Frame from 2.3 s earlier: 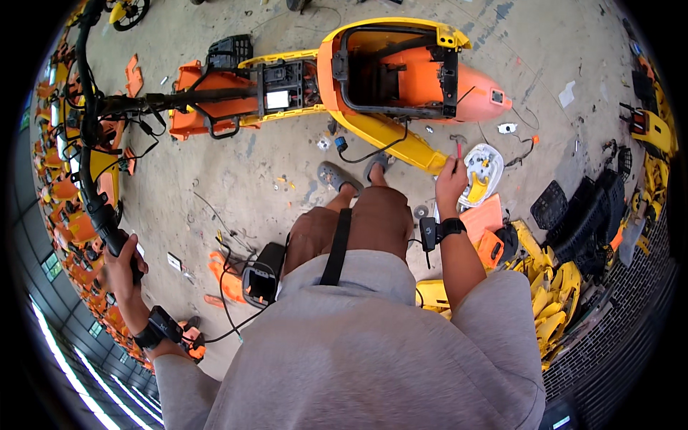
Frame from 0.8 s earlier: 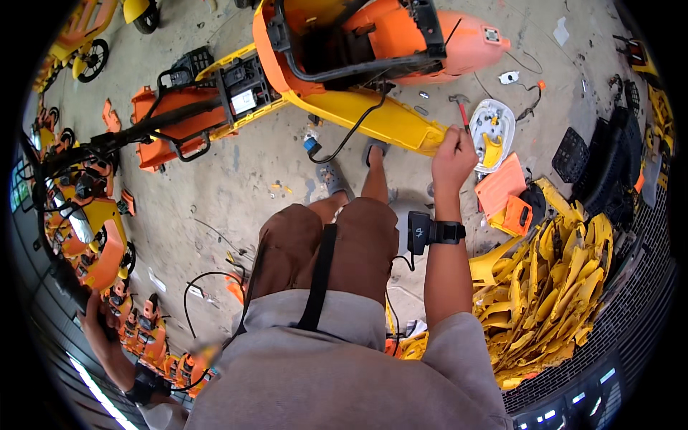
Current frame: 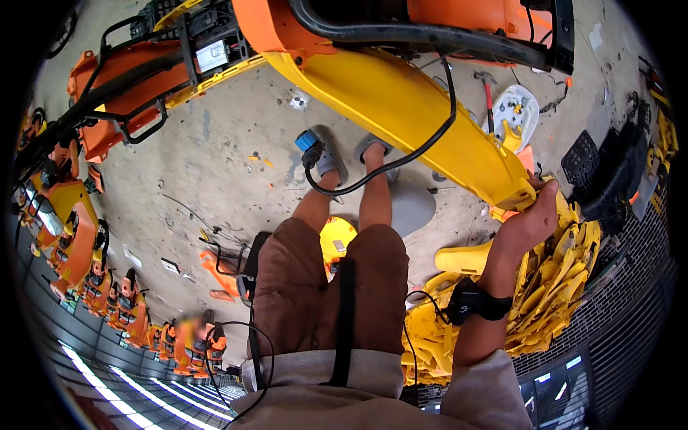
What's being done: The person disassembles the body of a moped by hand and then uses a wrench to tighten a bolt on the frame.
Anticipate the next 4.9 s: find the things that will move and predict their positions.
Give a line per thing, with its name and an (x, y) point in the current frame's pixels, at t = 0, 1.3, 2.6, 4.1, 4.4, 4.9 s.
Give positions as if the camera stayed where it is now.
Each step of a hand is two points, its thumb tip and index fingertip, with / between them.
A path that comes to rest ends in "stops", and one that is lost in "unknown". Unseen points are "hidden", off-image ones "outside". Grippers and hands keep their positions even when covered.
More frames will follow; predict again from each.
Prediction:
yellow and orange moped body fairing: (387, 102) (518, 123) (495, 127) (425, 66) (425, 71) (407, 75)
partly stripped moped: (226, 48) (285, 6) outside hidden (252, 43) outside
right hand: (554, 185)/(526, 180) (522, 183)/(525, 180) (515, 208)/(517, 205) (572, 125)/(555, 109) (571, 134)/(556, 113) (550, 71)/(548, 66)

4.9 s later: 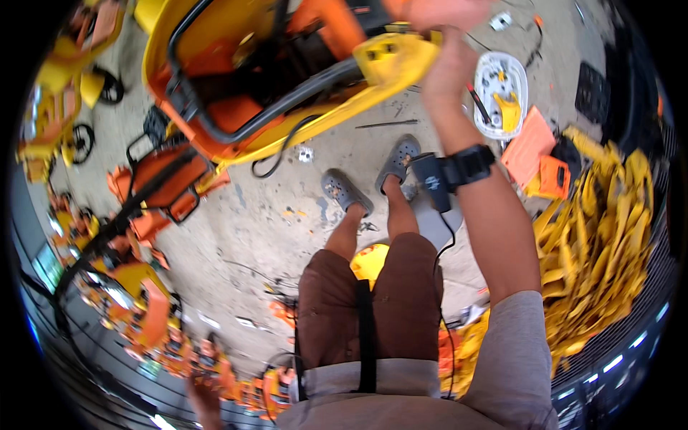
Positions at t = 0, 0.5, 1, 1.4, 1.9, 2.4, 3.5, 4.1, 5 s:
yellow and orange moped body fairing: (312, 124) (290, 68) (217, 52) (230, 60) (219, 60) (274, 70) (325, 162) (318, 132) (222, 38)
partly stripped moped: (231, 97) (231, 97) (231, 97) (231, 97) (231, 97) (231, 97) (237, 74) (251, 82) (206, 126)
left hand: (187, 376)/(194, 366) (242, 157)/(222, 130) (204, 148)/(174, 112) (218, 157)/(185, 116) (173, 169)/(145, 129) (200, 144)/(195, 132) (271, 141)/(257, 134) (275, 143)/(259, 138) (316, 139)/(300, 132)
right hand: (435, 30)/(432, 25) (370, 157)/(354, 158) (292, 106)/(285, 101) (287, 96)/(277, 98) (296, 97)/(285, 100) (361, 121)/(350, 132) (450, 187)/(429, 191) (415, 55)/(411, 64) outside

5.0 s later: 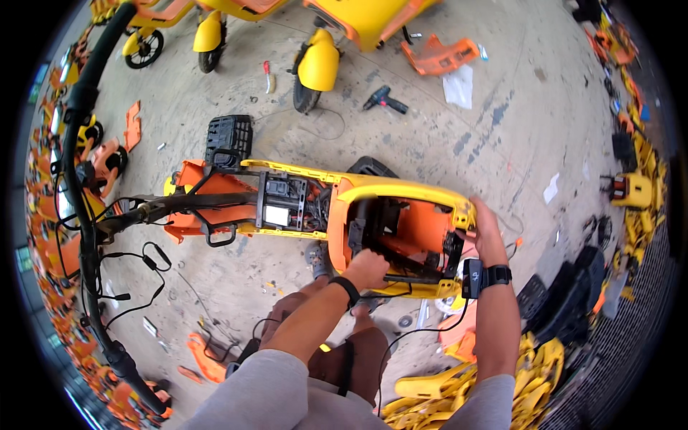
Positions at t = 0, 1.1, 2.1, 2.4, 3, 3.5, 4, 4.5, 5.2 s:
yellow and orange moped body fairing: (382, 193) (360, 214) (346, 198) (338, 196) (373, 180) (368, 170) (374, 213) (366, 217) (367, 211)
partly stripped moped: (306, 210) (290, 204) (290, 204) (290, 204) (290, 204) (277, 197) (292, 199) (290, 194) (351, 214)
left hand: (385, 286)/(375, 274) (318, 254)/(308, 237) (326, 244)/(312, 232) (324, 245)/(308, 229) (352, 181)/(359, 169) (339, 173)/(345, 160) (326, 219)/(339, 204) (324, 222)/(327, 207) (332, 218)/(347, 199)
right hand: (474, 197)/(465, 205) (437, 215)/(433, 205) (407, 131)/(409, 139) (405, 134)/(406, 143) (443, 155)/(439, 171) (429, 186)/(436, 200) (426, 195)/(434, 210) (427, 193)/(428, 182) (434, 185)/(433, 190)

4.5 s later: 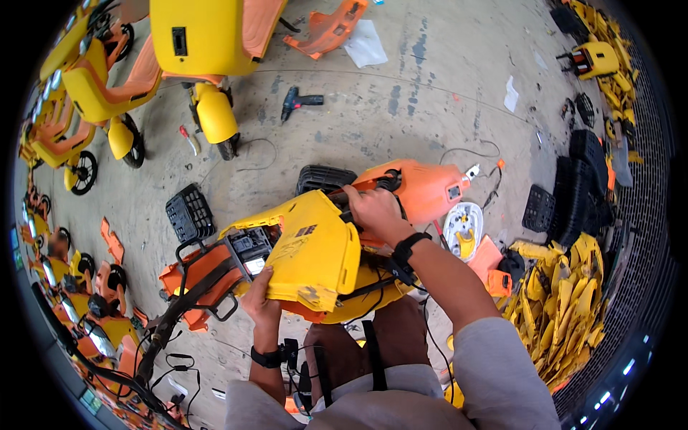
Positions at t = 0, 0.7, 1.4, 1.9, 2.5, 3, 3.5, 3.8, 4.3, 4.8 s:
yellow and orange moped body fairing: (312, 253) (305, 254) (319, 231) (352, 256) (376, 261) (374, 264) (373, 286) (367, 291) (367, 291) (349, 260)
partly stripped moped: (253, 249) (315, 233) (326, 241) (268, 239) (268, 240) (269, 240) (269, 241) (266, 245) stops
left hand: (275, 282)/(269, 271) (272, 285)/(279, 258) (300, 204)/(292, 206) (291, 200)/(287, 202) (312, 194)/(307, 207) (308, 191)/(303, 203) (305, 191)/(299, 204) (304, 194)/(300, 207) (305, 198)/(299, 207) (296, 203)/(295, 200)
right hand: (356, 202)/(353, 190) (359, 191)/(363, 192) (385, 180)/(383, 175) (410, 184)/(406, 177) (420, 180)/(418, 176) (422, 179)/(420, 174) (420, 177)/(419, 171) (421, 178)/(420, 171) (417, 178)/(413, 172) (405, 181)/(401, 176)

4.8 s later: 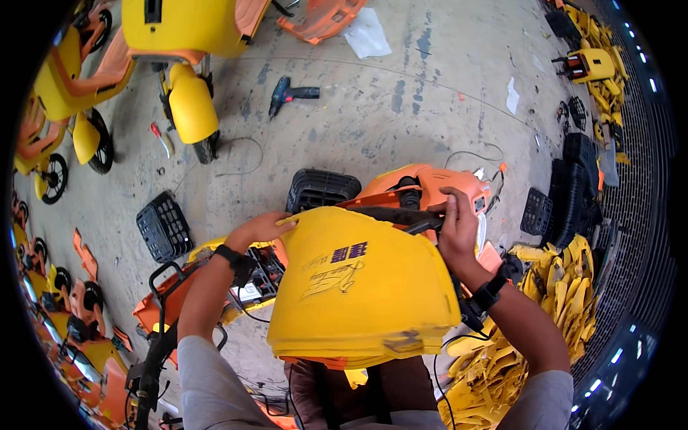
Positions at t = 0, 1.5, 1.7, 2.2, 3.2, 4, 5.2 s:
yellow and orange moped body fairing: (360, 285) (338, 360) (337, 366) (292, 366) (308, 381) (302, 335) (299, 348)
partly stripped moped: (263, 277) (355, 280) (350, 280) (338, 279) (322, 278) outside outside
left hand: (294, 219)/(291, 213) outside/(299, 403) outside/(306, 412) (230, 426)/(225, 399) outside outside outside
right hand: (449, 197)/(441, 190) (411, 202)/(410, 201) (415, 200)/(412, 204) (419, 197)/(415, 198) (428, 185)/(425, 179) (390, 366)/(379, 356) (385, 355)/(379, 352)

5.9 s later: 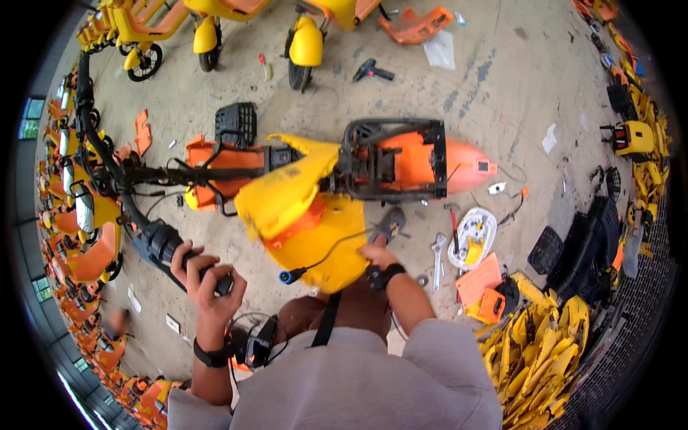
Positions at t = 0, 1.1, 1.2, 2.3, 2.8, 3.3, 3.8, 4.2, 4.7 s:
yellow and orange moped body fairing: (301, 213) (287, 205) (290, 194) (239, 230) (283, 224) (200, 227) (177, 229) (149, 255) (157, 302)
partly stripped moped: (285, 159) (340, 168) (336, 166) (266, 223) (250, 175) (281, 201) (223, 237) (190, 262) (163, 309)
left hand: (228, 273)/(227, 273) (240, 282)/(230, 281) (227, 301)/(218, 294) (129, 288)/(97, 260) (134, 300)/(102, 271) (127, 289)/(98, 254) (127, 292)/(97, 255) (127, 286)/(103, 245) (127, 276)/(95, 246)
right hand: (381, 238)/(360, 241) (327, 248)/(326, 247) (339, 256)/(336, 242) (292, 280)/(302, 266) (293, 298)/(298, 290) (241, 282)/(251, 267) (211, 268)/(218, 253) (267, 251)/(254, 212) (325, 274)/(334, 256)

